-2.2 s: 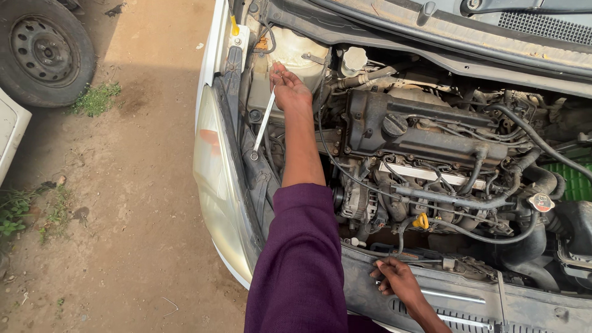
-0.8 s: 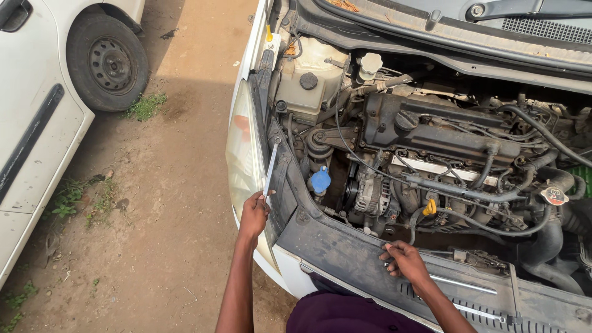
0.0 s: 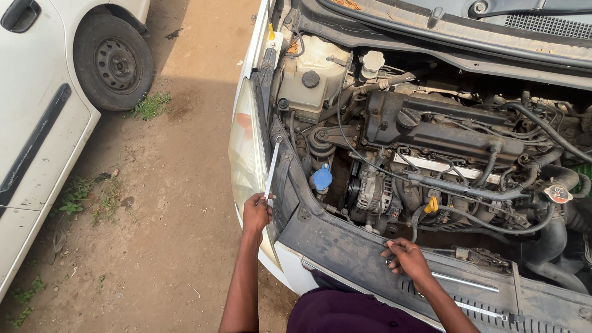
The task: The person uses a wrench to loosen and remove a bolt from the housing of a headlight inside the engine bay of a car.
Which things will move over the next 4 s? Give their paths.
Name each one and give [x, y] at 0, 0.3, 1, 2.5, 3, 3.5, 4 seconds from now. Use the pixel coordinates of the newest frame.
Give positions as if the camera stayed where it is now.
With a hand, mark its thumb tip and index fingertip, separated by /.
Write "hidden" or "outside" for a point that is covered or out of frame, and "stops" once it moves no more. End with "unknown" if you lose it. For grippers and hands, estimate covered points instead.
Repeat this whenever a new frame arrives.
silver ring wrench: [272, 171] [274, 172] [265, 166] [313, 145] [300, 122] [265, 70] [304, 162]
left hand: [262, 197]/[272, 198] [269, 196]/[278, 197] [251, 194]/[258, 198] [335, 144]/[349, 142] [315, 98]/[325, 85] [260, 71]/[268, 54] [317, 180]/[319, 188]

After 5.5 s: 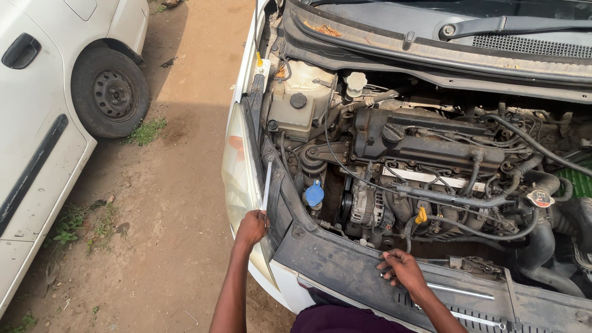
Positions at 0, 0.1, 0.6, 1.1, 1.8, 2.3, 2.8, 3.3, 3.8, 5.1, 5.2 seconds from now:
silver ring wrench: [266, 188] [269, 189] [295, 181] [299, 141] [280, 134] [283, 130] [282, 128] [281, 127] [282, 128] [271, 182] [269, 185]
left hand: [265, 209]/[267, 225] [264, 210]/[267, 224] [312, 192]/[321, 201] [322, 120]/[328, 115] [283, 103]/[286, 91] [289, 102]/[295, 93] [287, 99]/[291, 90] [286, 98]/[289, 91] [282, 103]/[280, 98] [272, 189]/[282, 197] [269, 191]/[278, 199]

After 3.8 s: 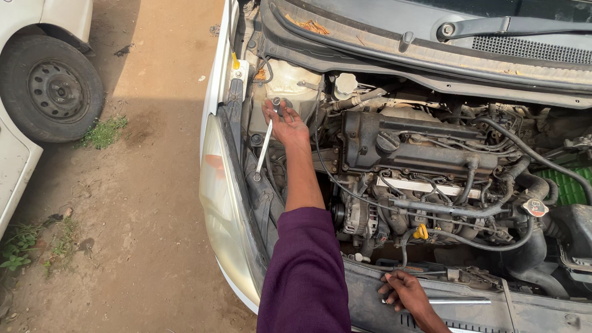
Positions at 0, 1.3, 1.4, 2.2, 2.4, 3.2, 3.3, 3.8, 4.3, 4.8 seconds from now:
silver ring wrench: [266, 140] [258, 205] [256, 208] [261, 207] [263, 206] [287, 153] [281, 145] [265, 139] [269, 137] [279, 118]
left hand: [265, 112]/[263, 105] [259, 214]/[271, 221] [256, 216]/[266, 223] [262, 213]/[271, 225] [265, 212]/[274, 225] [302, 139]/[305, 138] [293, 129]/[297, 127] [265, 121]/[269, 114] [270, 119]/[274, 111] [285, 105]/[288, 97]

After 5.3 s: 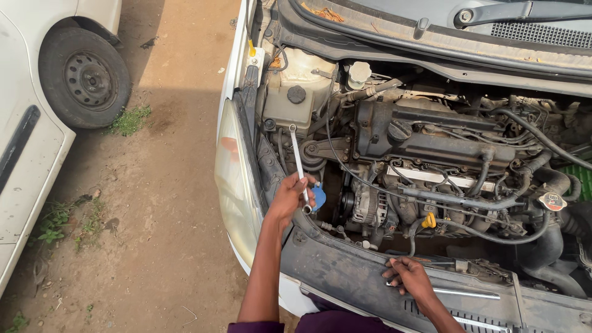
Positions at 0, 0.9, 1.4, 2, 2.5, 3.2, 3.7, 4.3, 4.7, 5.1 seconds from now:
silver ring wrench: [300, 168] [270, 189] [305, 164] [284, 126] [285, 124] [297, 131] [269, 189] [269, 194] [269, 193] [280, 190]
left hand: [304, 178]/[313, 184] [268, 200]/[277, 206] [313, 161]/[327, 160] [284, 115]/[289, 101] [283, 114]/[289, 100] [305, 128]/[318, 128] [267, 202]/[279, 213] [265, 205]/[273, 215] [266, 204]/[273, 214] [281, 198]/[292, 209]

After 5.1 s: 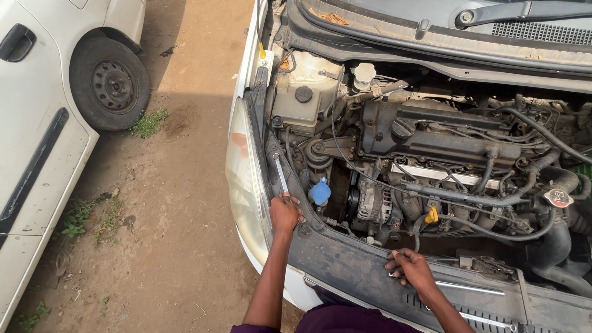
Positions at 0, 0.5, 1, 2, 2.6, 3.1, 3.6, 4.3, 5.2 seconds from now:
silver ring wrench: [284, 184] [302, 133] [284, 125] [294, 127] [308, 106] [286, 184] [271, 188] [277, 188] [289, 185]
left hand: [285, 192]/[296, 203] [307, 123]/[317, 114] [284, 112]/[289, 101] [299, 114]/[304, 107] [322, 96]/[330, 94] [287, 194]/[294, 204] [267, 201]/[273, 210] [276, 200]/[282, 210] [294, 193]/[301, 203]

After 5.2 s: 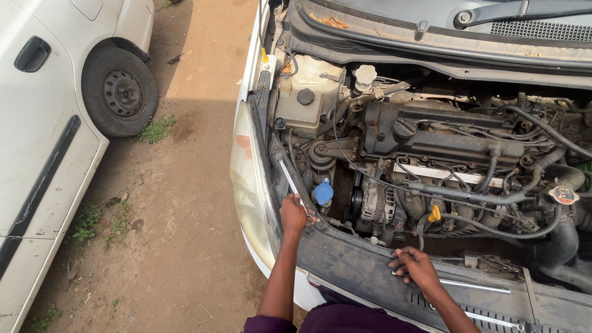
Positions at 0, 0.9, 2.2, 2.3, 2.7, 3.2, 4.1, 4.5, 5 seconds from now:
silver ring wrench: [292, 185] [294, 127] [302, 133] [304, 125] [317, 140] [272, 184] [279, 191] [282, 190] [311, 152]
left hand: [297, 192]/[304, 203] [299, 114]/[305, 109] [311, 121]/[317, 119] [315, 111]/[320, 110] [332, 143]/[340, 146] [270, 198]/[279, 209] [279, 202]/[281, 207] [286, 201]/[291, 212] [317, 147]/[330, 143]

